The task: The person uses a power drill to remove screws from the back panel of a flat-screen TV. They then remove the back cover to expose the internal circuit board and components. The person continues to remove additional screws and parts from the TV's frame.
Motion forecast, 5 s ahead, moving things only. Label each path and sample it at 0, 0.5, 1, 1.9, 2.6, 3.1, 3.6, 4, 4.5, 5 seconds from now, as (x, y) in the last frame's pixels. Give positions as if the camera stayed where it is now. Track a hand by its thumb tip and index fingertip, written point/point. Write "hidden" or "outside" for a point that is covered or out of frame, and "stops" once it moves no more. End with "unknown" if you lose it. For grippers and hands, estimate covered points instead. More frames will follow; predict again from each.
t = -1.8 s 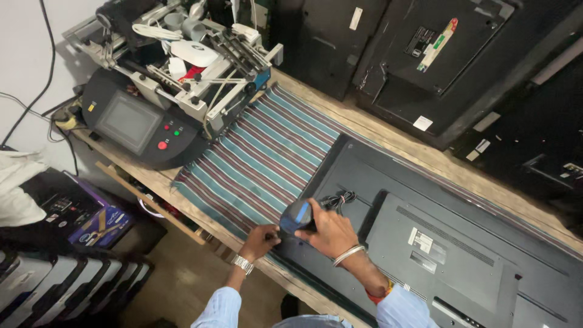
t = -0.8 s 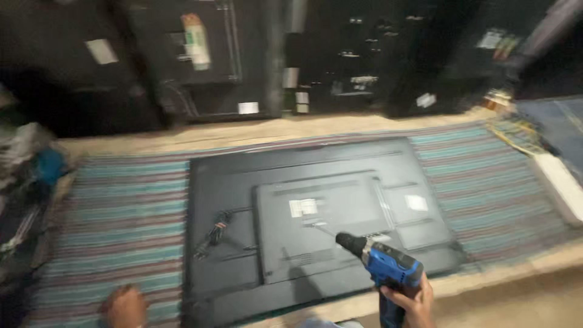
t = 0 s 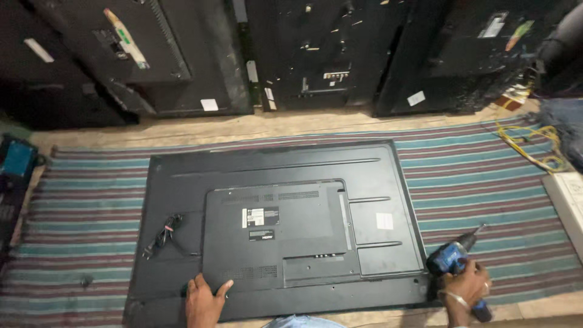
left hand: (230, 282)/(198, 277) (228, 272)/(200, 278) (225, 270)/(200, 276) (213, 260)/(198, 266) (324, 292)/(307, 262) (313, 276)/(310, 263) (307, 289)/(306, 283) (216, 266)/(197, 273) (213, 258)/(200, 276) (206, 257)/(198, 267)
right hand: (447, 271)/(462, 258) (357, 271)/(359, 264) (353, 257)/(353, 257) (356, 251)/(351, 260) (352, 252)/(346, 257) (352, 253)/(349, 258) (345, 248)/(353, 265) (342, 255)/(345, 261) (344, 263)/(349, 247) (349, 249)/(354, 262)

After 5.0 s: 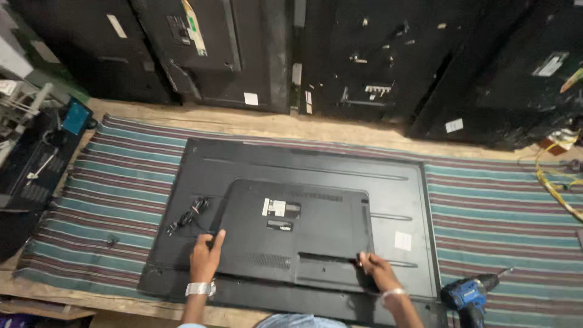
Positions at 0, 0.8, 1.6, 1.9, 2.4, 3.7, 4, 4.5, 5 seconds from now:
black TV back cover: (296, 233) (331, 241) (333, 222) (270, 219) (116, 179) (126, 168) stops
bundled black power cord: (189, 216) (189, 216) (189, 216) (189, 216) (189, 216) (222, 222) (193, 213) (187, 211) (194, 214)
left hand: (224, 232)/(215, 241) (240, 247)/(238, 249) (224, 237)/(233, 242) (177, 267)/(178, 253) (46, 242)/(44, 234) (223, 247)/(228, 218) (196, 212)/(199, 208) (261, 212)/(263, 205) (279, 207)/(274, 210)
right hand: (361, 252)/(364, 265) (408, 261)/(410, 264) (388, 247)/(390, 247) (350, 224)/(354, 224) (173, 170)/(172, 169) (295, 257)/(296, 251) (327, 286)/(330, 276) (346, 287)/(350, 283) (349, 280)/(352, 273)

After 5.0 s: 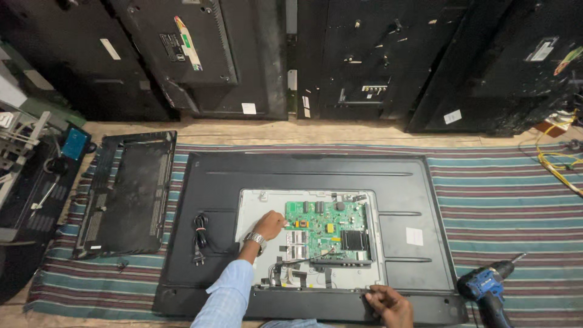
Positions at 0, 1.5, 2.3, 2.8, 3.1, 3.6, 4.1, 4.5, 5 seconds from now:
bundled black power cord: (200, 236) (200, 231) (78, 194) (125, 202) stops
flat-screen TV: (308, 235) (308, 235) (308, 235) (308, 235) (310, 235) (307, 237) (309, 241) (319, 239) (305, 246)
left hand: (288, 221)/(282, 224) (233, 239)/(212, 232) (101, 205)/(86, 196) outside/(226, 276) (217, 312)/(224, 285) (212, 315)/(224, 290) outside/(208, 286) outside/(207, 264) (208, 323)/(220, 286)
right hand: (367, 293)/(370, 285) (361, 281)/(367, 268) (364, 285)/(371, 271) outside/(380, 286) outside/(389, 297) (394, 321)/(383, 289) outside/(403, 290) outside/(428, 287) outside/(401, 298)

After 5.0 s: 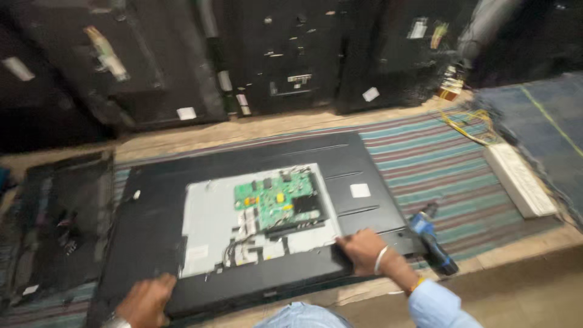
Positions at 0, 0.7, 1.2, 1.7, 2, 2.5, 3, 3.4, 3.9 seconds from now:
blue cordless drill: (426, 233) (426, 233) (410, 222) (436, 324) outside outside outside outside outside
flat-screen TV: (255, 223) (260, 217) (265, 212) stops
left hand: (167, 313)/(177, 277) (188, 310)/(189, 273) (274, 313)/(280, 289) (390, 274)/(402, 242) (397, 269)/(422, 240) (417, 263)/(428, 250) (395, 282)/(423, 252) stops
right hand: (357, 272)/(338, 238) (341, 273)/(337, 238) (407, 228)/(411, 194) (435, 324)/(440, 311) outside/(418, 327) outside outside outside outside

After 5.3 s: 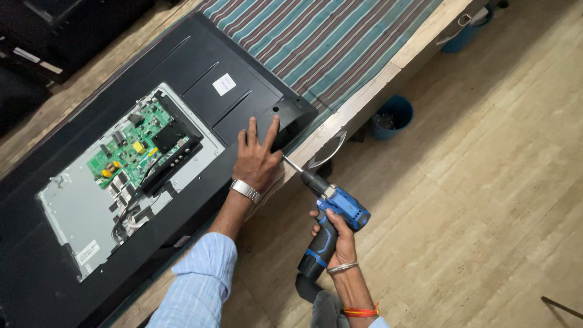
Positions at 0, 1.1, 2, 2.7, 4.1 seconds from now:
blue cordless drill: (338, 211) (277, 247) (277, 243) (281, 247) (223, 326)
left hand: (275, 156)/(274, 159) (231, 205)/(230, 199) (230, 192)/(229, 188) (224, 190)/(229, 189) (158, 278)/(160, 273)
right hand: (329, 211)/(323, 207) (271, 247)/(264, 240) (270, 242)/(265, 238) (273, 247)/(267, 240) outside/(205, 326)

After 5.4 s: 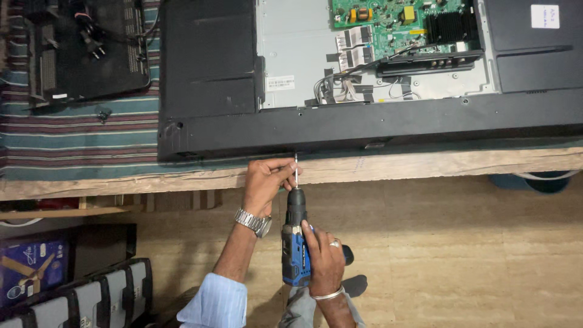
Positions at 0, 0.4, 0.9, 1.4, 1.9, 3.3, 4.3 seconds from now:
blue cordless drill: (297, 251) (302, 248) (301, 253) (300, 264) (300, 267) (241, 259) (240, 257)
left hand: (294, 165)/(298, 165) (293, 168)/(296, 165) (293, 170)/(294, 167) (285, 164)/(293, 169) (272, 163)/(283, 166) (238, 175)/(237, 172) (238, 176)/(238, 173)
right hand: (309, 248)/(306, 220) (313, 246)/(306, 219) (308, 248)/(311, 219) (303, 261)/(310, 234) (305, 262)/(306, 235) (249, 258)/(250, 230) (248, 255)/(247, 228)

